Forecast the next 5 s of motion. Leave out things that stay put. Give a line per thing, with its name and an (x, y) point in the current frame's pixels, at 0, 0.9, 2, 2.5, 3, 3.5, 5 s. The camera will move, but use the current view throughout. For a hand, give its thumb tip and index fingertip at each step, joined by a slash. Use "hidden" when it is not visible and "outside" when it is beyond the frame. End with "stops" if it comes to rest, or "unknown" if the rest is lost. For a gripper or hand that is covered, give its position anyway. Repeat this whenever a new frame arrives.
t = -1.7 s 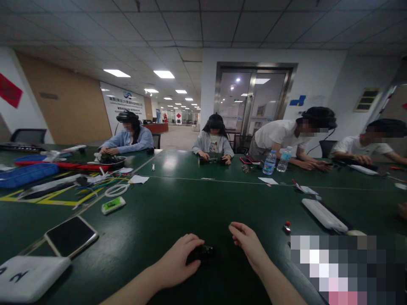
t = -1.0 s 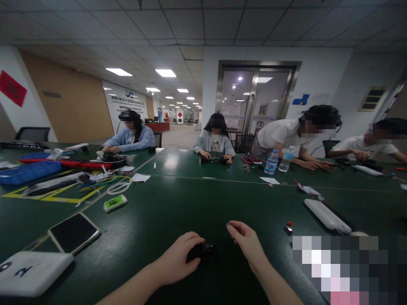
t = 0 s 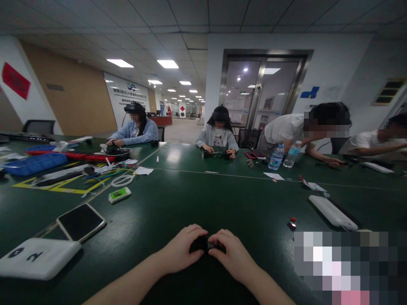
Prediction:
small black electronic device: (203, 243) (191, 227) (136, 205) stops
left hand: (201, 254)/(210, 237) (188, 236)/(200, 229) (138, 206)/(132, 203) (135, 206)/(130, 202) (134, 206)/(130, 202) (137, 204)/(132, 203) (134, 206)/(133, 206)
right hand: (212, 252)/(208, 247) (225, 232)/(222, 225) (231, 231)/(226, 225) stops

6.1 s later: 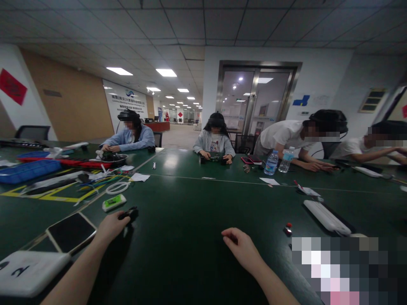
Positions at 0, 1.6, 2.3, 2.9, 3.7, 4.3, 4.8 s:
small black electronic device: (129, 215) (129, 215) (129, 215) (204, 258) (203, 256) stops
left hand: (128, 216)/(127, 214) (128, 215)/(127, 216) (128, 216)/(126, 218) (200, 268)/(210, 255) (200, 268)/(210, 254) (198, 266)/(209, 250) (200, 266)/(208, 248)
right hand: (226, 239)/(221, 235) (226, 240)/(221, 235) (226, 239)/(221, 235) (211, 272)/(206, 254) (239, 218)/(236, 216) (237, 218)/(236, 217) (235, 220)/(233, 219)

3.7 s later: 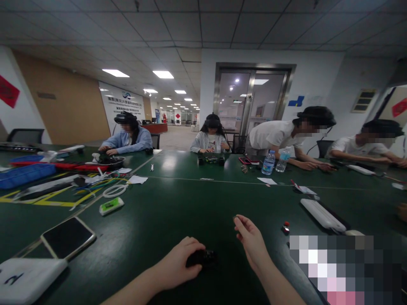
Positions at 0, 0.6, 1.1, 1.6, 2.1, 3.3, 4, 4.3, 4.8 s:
small black electronic device: (202, 258) (201, 257) (202, 256) (201, 256) (201, 256) (200, 256) (124, 217) stops
small coin cell battery: (235, 219) (234, 220) (231, 222) (230, 223) (218, 231) (206, 258) hidden hidden hidden
left hand: (199, 270)/(208, 255) (197, 268)/(208, 251) (199, 268)/(207, 250) (199, 268)/(208, 250) (198, 268)/(207, 249) (195, 266)/(205, 249) (125, 218)/(118, 214) (121, 219)/(115, 213) (122, 218)/(124, 212)
right hand: (237, 218)/(235, 216) (236, 218)/(234, 217) (233, 220)/(232, 219) (230, 222)/(229, 221) (217, 238)/(216, 232) (206, 270)/(203, 257) (222, 241)/(218, 239) stops

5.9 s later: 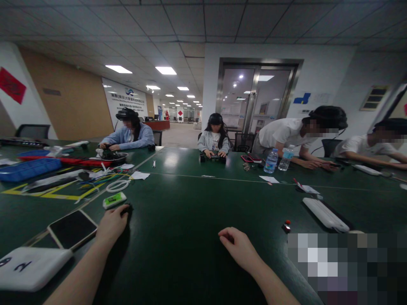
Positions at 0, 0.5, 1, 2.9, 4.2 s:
small black electronic device: (126, 209) (125, 209) (126, 210) hidden (199, 250)
right hand: (222, 239)/(218, 237) (222, 239)/(217, 236) (222, 240)/(217, 236) (223, 239)/(217, 236) (208, 263)/(201, 251)

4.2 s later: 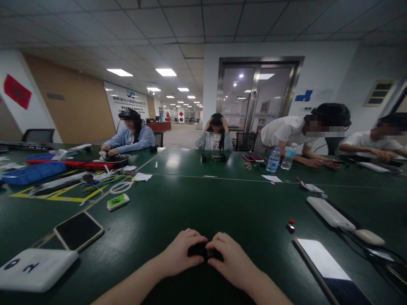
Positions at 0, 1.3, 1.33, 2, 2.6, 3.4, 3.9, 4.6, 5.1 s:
small black electronic device: (202, 251) (203, 249) (203, 250) (203, 250) (203, 250) (202, 250) (202, 248) (145, 211) (133, 211)
small coin cell battery: hidden (238, 219) (238, 219) (237, 219) (221, 230) (210, 253) hidden hidden hidden
left hand: (201, 262)/(209, 244) (201, 262)/(209, 242) (201, 262)/(209, 242) (201, 261)/(208, 240) (200, 262)/(208, 242) (201, 262)/(209, 243) (199, 258)/(206, 241) (146, 214)/(143, 211) (133, 214)/(126, 212)
right hand: (212, 263)/(205, 252) (238, 217)/(237, 216) (238, 217)/(237, 216) (237, 220)/(238, 217) (221, 235)/(219, 228) (210, 260)/(206, 254) (212, 259)/(208, 247) (226, 240)/(221, 235) (227, 240)/(222, 236)

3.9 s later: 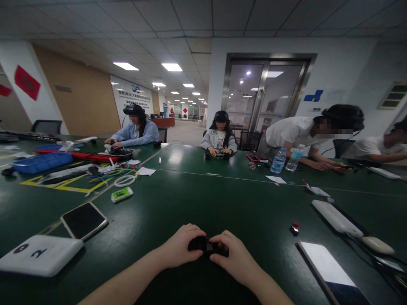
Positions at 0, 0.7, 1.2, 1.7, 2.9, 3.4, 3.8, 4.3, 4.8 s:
small black electronic device: (203, 245) (148, 205) (137, 204) hidden (136, 204) stops
left hand: (200, 255)/(208, 239) (149, 208)/(145, 205) (137, 207)/(130, 205) unknown
right hand: (213, 257)/(209, 245) (228, 239)/(223, 234) stops

